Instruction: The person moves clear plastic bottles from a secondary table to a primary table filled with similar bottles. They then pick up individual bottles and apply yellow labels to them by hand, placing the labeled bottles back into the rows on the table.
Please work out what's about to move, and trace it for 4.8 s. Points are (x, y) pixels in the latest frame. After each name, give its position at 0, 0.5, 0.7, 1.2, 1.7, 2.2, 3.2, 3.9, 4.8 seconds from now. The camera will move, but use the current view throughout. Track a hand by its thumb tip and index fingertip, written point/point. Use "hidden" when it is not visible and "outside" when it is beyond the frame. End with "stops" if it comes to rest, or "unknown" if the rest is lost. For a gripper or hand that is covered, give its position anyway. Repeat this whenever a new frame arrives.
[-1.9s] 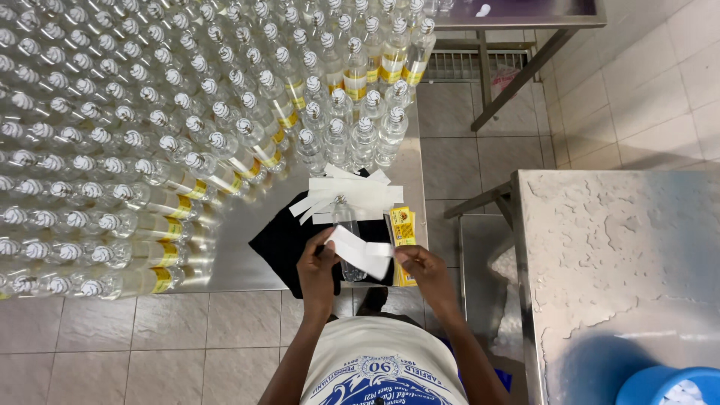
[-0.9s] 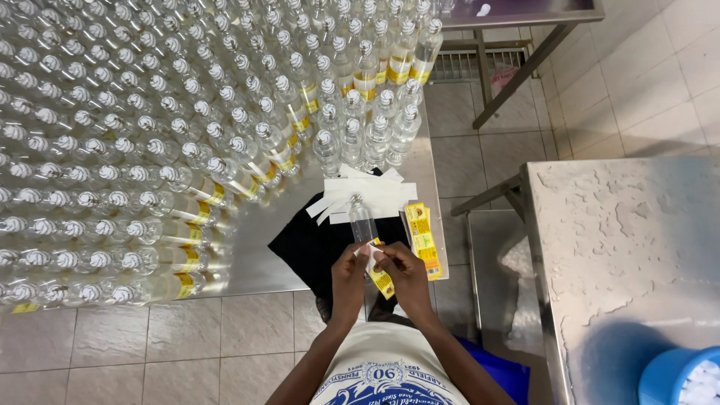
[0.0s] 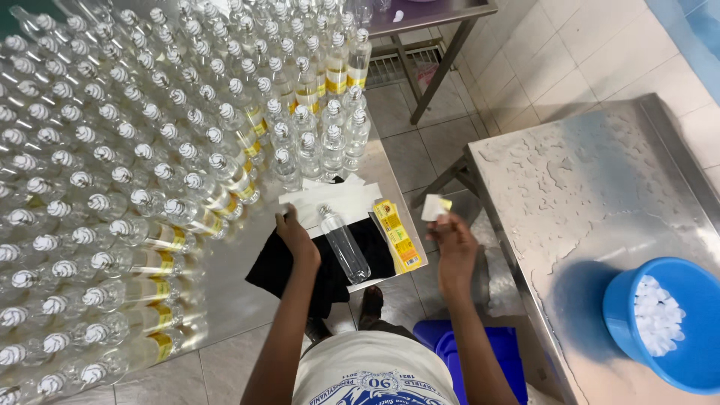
clear plastic bottle: (343, 244) (343, 244) (343, 244) (343, 244) (343, 244) (343, 244) (341, 240) (290, 268) (221, 298)
yellow label: (436, 208) (335, 253) (347, 246) (351, 259) (351, 261) (350, 261) (348, 261) (323, 275) (239, 303)
left hand: (288, 202)/(276, 214) (330, 258)/(334, 259) (342, 258)/(346, 268) (345, 269)/(343, 274) (346, 266)/(344, 277) (345, 265)/(344, 276) (346, 265)/(344, 276) (322, 281)/(313, 273) (262, 296)/(228, 283)
right hand: (441, 229)/(440, 223) (386, 265)/(374, 260) (406, 222)/(398, 208) (373, 255)/(373, 257) (369, 256)/(371, 261) (369, 254)/(371, 260) (352, 272)/(368, 262) (328, 312)/(343, 270) (268, 309)/(260, 276)

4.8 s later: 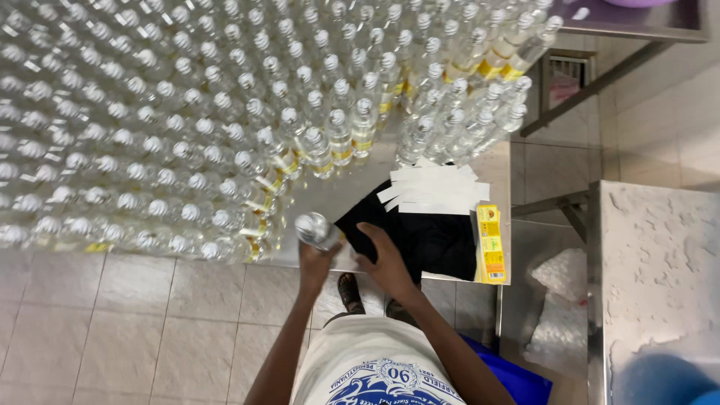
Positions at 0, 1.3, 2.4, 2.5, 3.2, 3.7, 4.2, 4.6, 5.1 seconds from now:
clear plastic bottle: (497, 130) (431, 241) (437, 230) stops
yellow label: hidden (493, 241) (493, 238) (493, 240) (477, 257) (433, 261) (426, 266) (429, 280) (469, 275)
white backing paper strip: hidden hidden hidden hidden (473, 248) (434, 260) (426, 267) (425, 277) (471, 276)
left hand: (350, 245)/(323, 221) (354, 221)/(339, 211) (455, 264)/(449, 249) (461, 260)/(452, 242) (444, 248)/(445, 249) (419, 259)/(419, 247) (394, 276)/(395, 270) (415, 284)/(410, 258) (456, 269)/(456, 262)
right hand: (354, 260)/(359, 228) (424, 236)/(444, 230) (496, 252)/(500, 254) (503, 252)/(505, 255) (452, 256)/(471, 234) (419, 264)/(431, 245) (458, 260)/(511, 268) (406, 289)/(420, 264) (451, 280)/(460, 264)

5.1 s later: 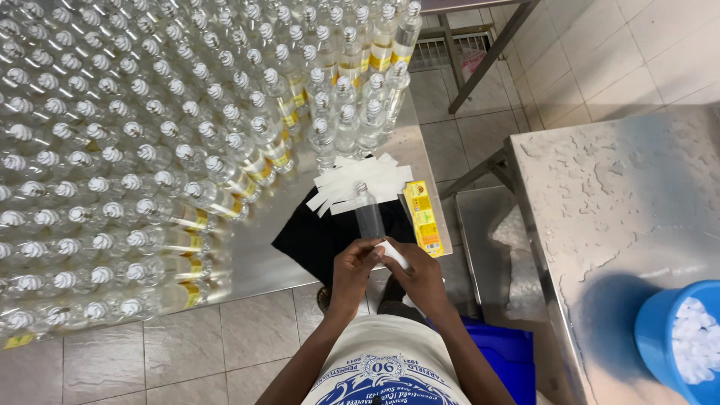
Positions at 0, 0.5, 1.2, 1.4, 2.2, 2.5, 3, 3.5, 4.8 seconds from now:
yellow label: (394, 255) (442, 239) (420, 230) (404, 237) (395, 231) (407, 235) (462, 182) (414, 204) (372, 241)
white backing paper strip: (394, 255) (440, 247) (422, 229) (407, 236) (392, 236) (397, 235) (358, 175) (368, 170) hidden
left hand: (382, 253)/(384, 247) (426, 232)/(428, 225) (390, 234)/(383, 224) (387, 226)/(373, 215) (402, 258)/(388, 230) (390, 233)/(403, 226) (324, 175)/(320, 178) (392, 206)/(404, 210) (366, 246)/(362, 256)
right hand: (383, 265)/(387, 247) (431, 233)/(426, 218) (460, 237)/(456, 240) (458, 229)/(451, 229) (401, 245)/(396, 239) (401, 245)/(395, 234) (499, 202)/(496, 201) (434, 239)/(417, 237) (387, 242)/(392, 252)

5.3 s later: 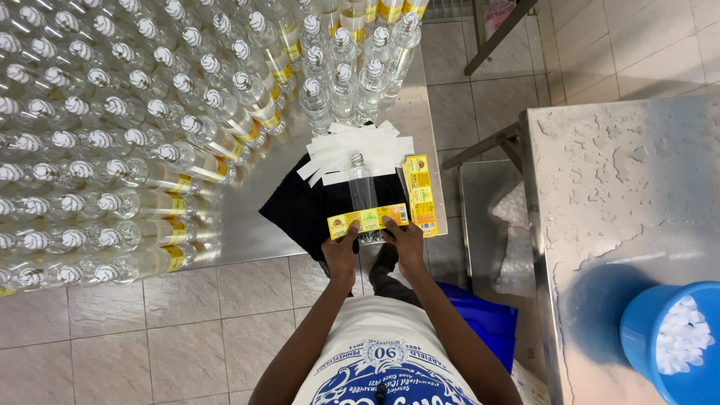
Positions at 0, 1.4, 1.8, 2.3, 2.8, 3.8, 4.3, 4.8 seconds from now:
clear plastic bottle: (364, 198) (328, 205) (288, 223) (226, 220) (184, 196) hidden hidden hidden
clear plastic bottle: (371, 91) (371, 91) (371, 91) (371, 91) (372, 92) (360, 194) stops
yellow label: (368, 219) (354, 224) (316, 230) (242, 230) (202, 199) hidden hidden hidden
left hand: (363, 224)/(356, 230) (362, 228)/(344, 219) (329, 235)/(308, 214) (260, 226)/(216, 235) (215, 185)/(155, 208) (373, 231)/(367, 218) (384, 231)/(380, 216) (399, 205)/(388, 193)
right hand: (384, 219)/(387, 229) (347, 253)/(370, 215) (323, 265)/(324, 232) (307, 220)/(310, 189) (351, 110)/(376, 80) (382, 203)/(386, 195) (417, 199)/(429, 186) (420, 213)/(419, 217)

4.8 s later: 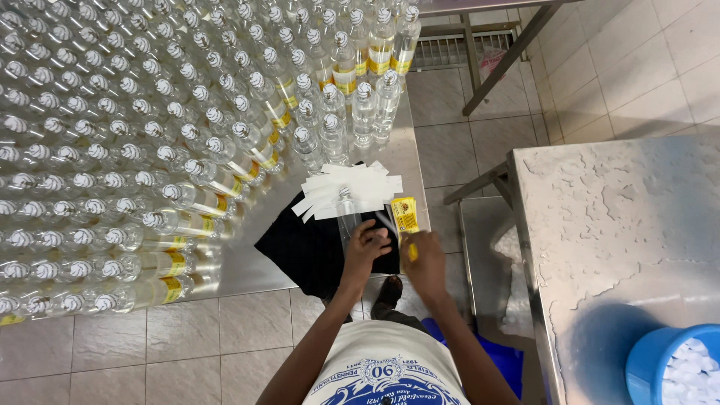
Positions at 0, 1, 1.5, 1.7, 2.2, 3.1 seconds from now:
yellow label: (405, 234) (364, 243) (372, 246) (358, 238) (363, 264) (386, 234)
left hand: (385, 240)/(376, 228) (352, 244)/(356, 240) (356, 245)/(360, 237) (328, 236)/(327, 225) (362, 243)/(358, 225) (368, 228)/(382, 230)
right hand: (407, 248)/(406, 252) (355, 254)/(363, 239) (381, 244)/(382, 245) (388, 257)/(394, 265) (382, 252)/(379, 247) (407, 245)/(400, 235)

